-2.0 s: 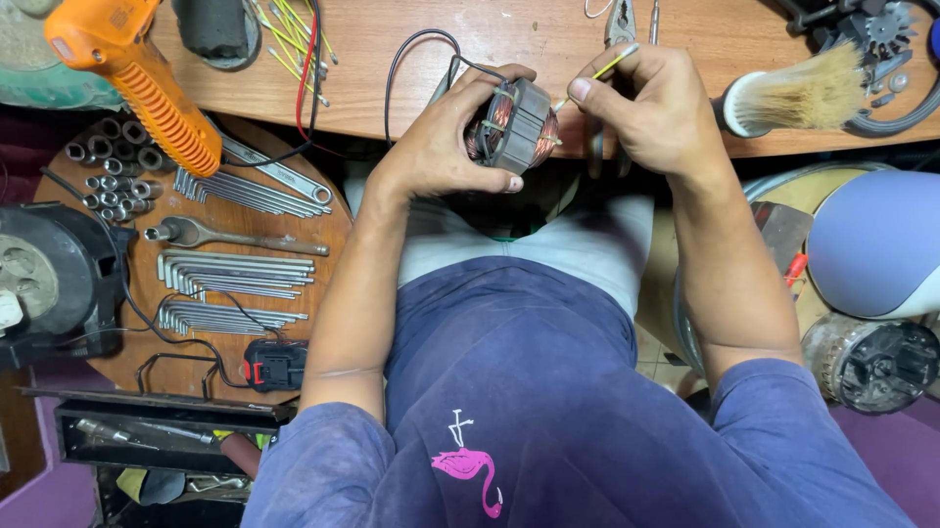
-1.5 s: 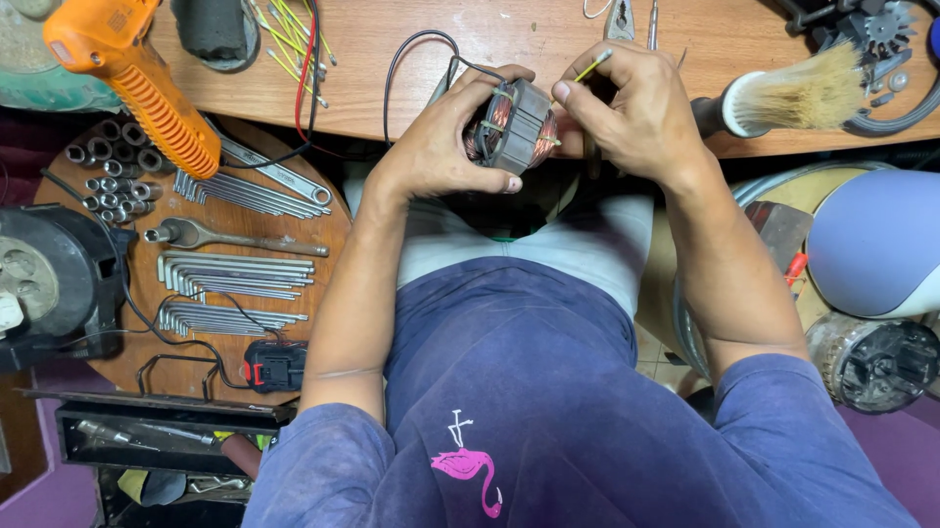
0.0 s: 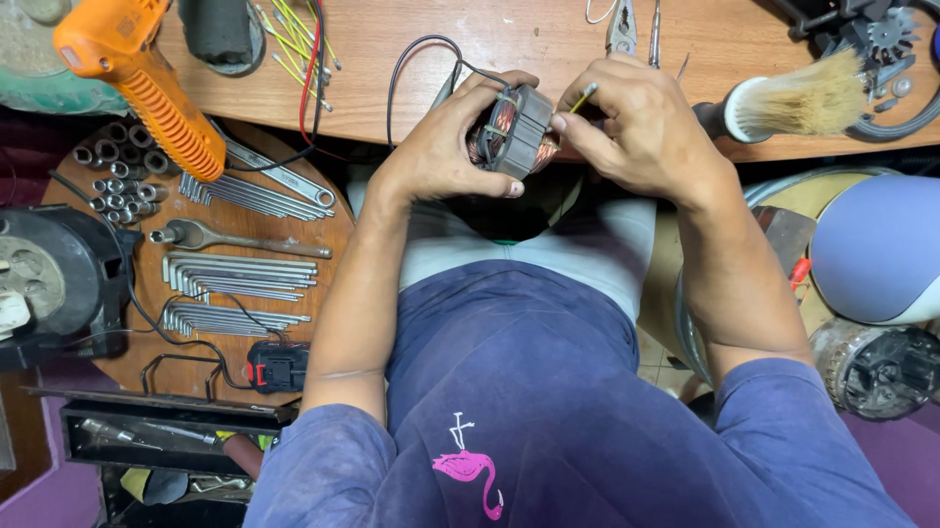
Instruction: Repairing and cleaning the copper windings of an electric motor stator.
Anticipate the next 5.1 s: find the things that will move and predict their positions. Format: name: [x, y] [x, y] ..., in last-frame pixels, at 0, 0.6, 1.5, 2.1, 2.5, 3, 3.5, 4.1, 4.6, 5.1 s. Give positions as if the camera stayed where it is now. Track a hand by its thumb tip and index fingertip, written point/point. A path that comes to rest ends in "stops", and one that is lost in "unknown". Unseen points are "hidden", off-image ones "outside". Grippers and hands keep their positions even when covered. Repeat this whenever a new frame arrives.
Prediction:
yellow cotton swab: [577, 104] [574, 105] [570, 111] [569, 107] [591, 93] [581, 95] [589, 89] [585, 82] [576, 94] [574, 100]
right hand: [557, 118]/[575, 117] [554, 116]/[572, 112] [549, 121]/[567, 115] [551, 118]/[568, 114] [577, 103]/[575, 100] [564, 106]/[566, 102] [568, 103]/[571, 109] [560, 93]/[578, 102] [556, 109]/[586, 113] [555, 117]/[581, 115]

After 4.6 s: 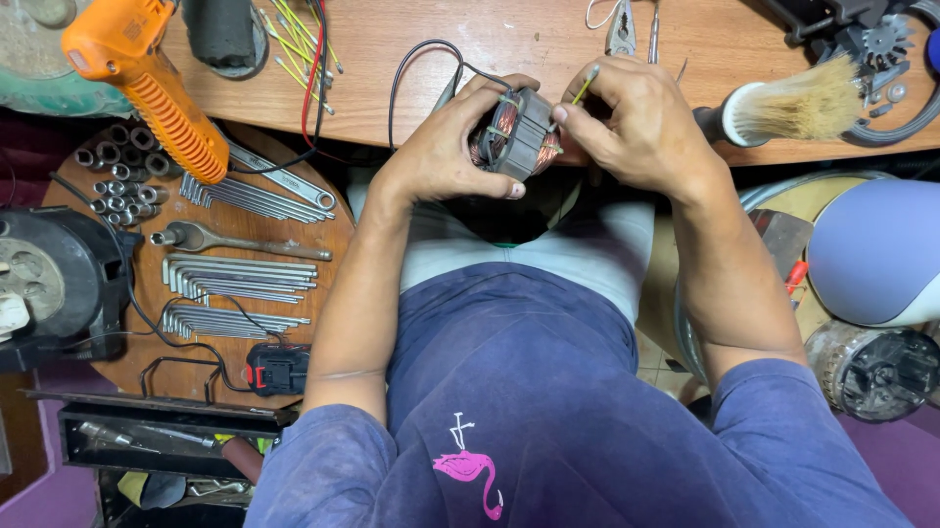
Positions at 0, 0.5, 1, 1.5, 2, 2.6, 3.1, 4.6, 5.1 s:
yellow cotton swab: [580, 94] [578, 100] [608, 85] [582, 109] stops
right hand: [559, 108]/[589, 113] [559, 116]/[584, 115] [584, 96]/[590, 96] [570, 117]/[567, 119] [579, 123]/[563, 121] [576, 123]/[564, 126] [571, 118]/[565, 119] stops

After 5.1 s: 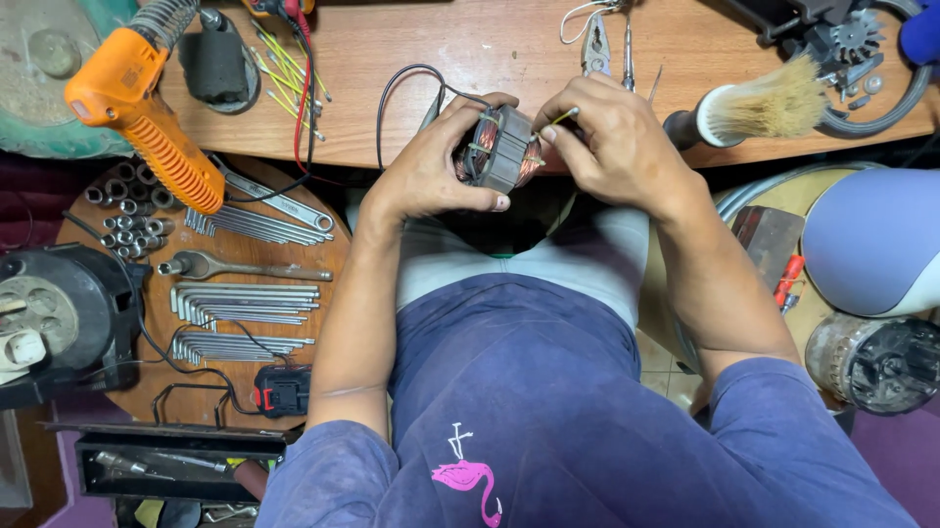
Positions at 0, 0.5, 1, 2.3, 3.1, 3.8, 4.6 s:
yellow cotton swab: [558, 120] [573, 121] [574, 132] [581, 114] [572, 140] [577, 124] [581, 147]
right hand: [551, 126]/[547, 125] [567, 131]/[549, 130] [551, 135]/[546, 131] [562, 118]/[557, 114] [551, 143]/[547, 143] [554, 129]/[552, 140] [565, 158]/[590, 109]

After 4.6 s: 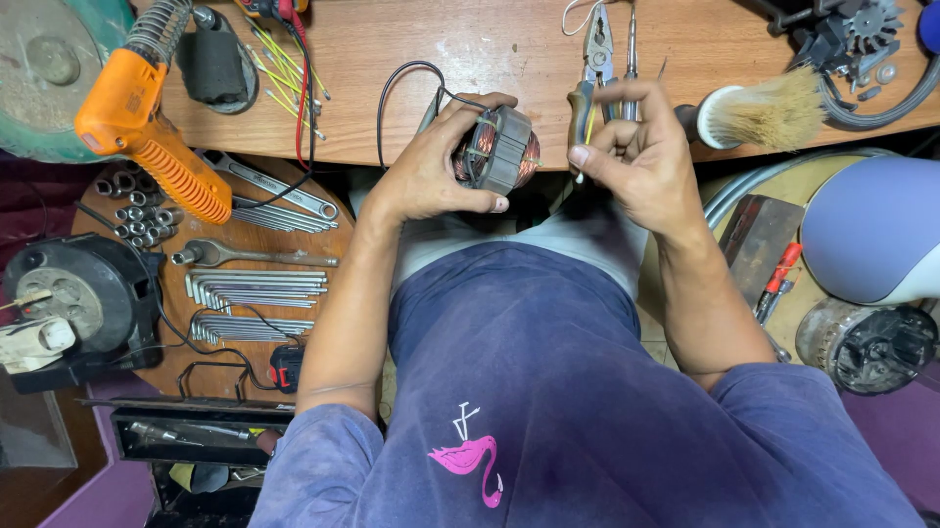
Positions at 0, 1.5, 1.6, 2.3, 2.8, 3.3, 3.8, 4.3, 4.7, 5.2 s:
yellow cotton swab: [587, 142] [557, 116] [555, 118] [547, 130] [544, 150] [547, 148] [552, 143] [554, 140] [552, 122] [569, 117]
right hand: [570, 154]/[597, 101] [546, 125]/[552, 126] [543, 128]/[550, 127] [538, 143]/[539, 136] [539, 156]/[538, 151] [539, 153]/[538, 146] [538, 153]/[545, 143] [540, 153]/[548, 150] [539, 134]/[552, 122] [557, 125]/[567, 121]

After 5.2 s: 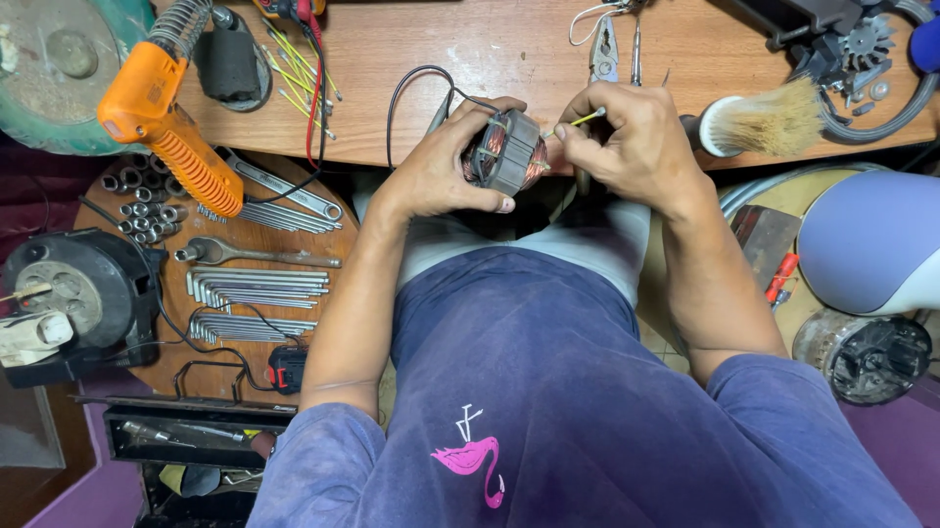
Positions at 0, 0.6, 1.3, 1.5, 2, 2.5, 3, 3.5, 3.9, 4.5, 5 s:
yellow cotton swab: [577, 122] [571, 118] [571, 122] [577, 122] [569, 134] [564, 105] [556, 114] [558, 115] [551, 123] [553, 121] [553, 134]
right hand: [565, 129]/[575, 126] [559, 127]/[569, 121] [565, 133]/[568, 125] [577, 133]/[573, 126] [550, 144]/[556, 138] [543, 116]/[561, 114] [536, 127]/[561, 130] [541, 124]/[562, 129] [537, 133]/[564, 132] [538, 129]/[565, 128] [538, 141]/[558, 142]

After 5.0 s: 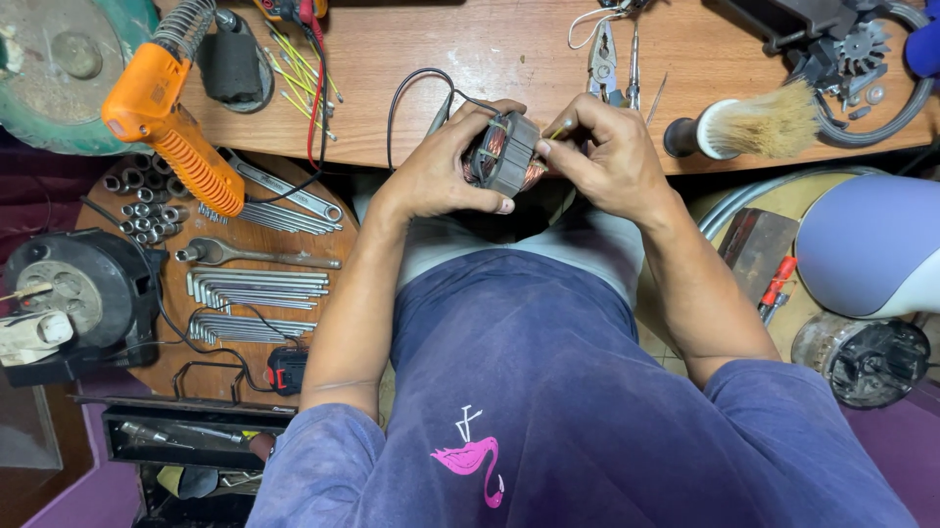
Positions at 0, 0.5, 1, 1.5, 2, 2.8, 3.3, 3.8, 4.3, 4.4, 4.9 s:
motor stator with copper windings: [505, 154] [505, 154] [503, 153] [501, 155] [503, 155] [523, 145] [510, 141] [510, 145] [511, 149] stops
yellow cotton swab: [554, 136] [561, 141] [569, 145] [568, 143] [568, 132] [613, 117] [587, 140] [586, 146] [588, 156] stops
left hand: [504, 211]/[519, 113] [504, 211]/[518, 117] [503, 211]/[517, 117] [502, 211]/[516, 117] [503, 212]/[517, 115] [535, 200]/[534, 96] [521, 200]/[509, 87] [516, 203]/[518, 97] [510, 208]/[520, 102] stops
right hand: [539, 143]/[559, 144] [538, 146]/[557, 149] [546, 152]/[565, 155] [543, 145]/[562, 152] [548, 133]/[562, 140] [584, 122]/[606, 114] [566, 134]/[582, 137] [563, 136]/[568, 136] [566, 150]/[569, 148] stops

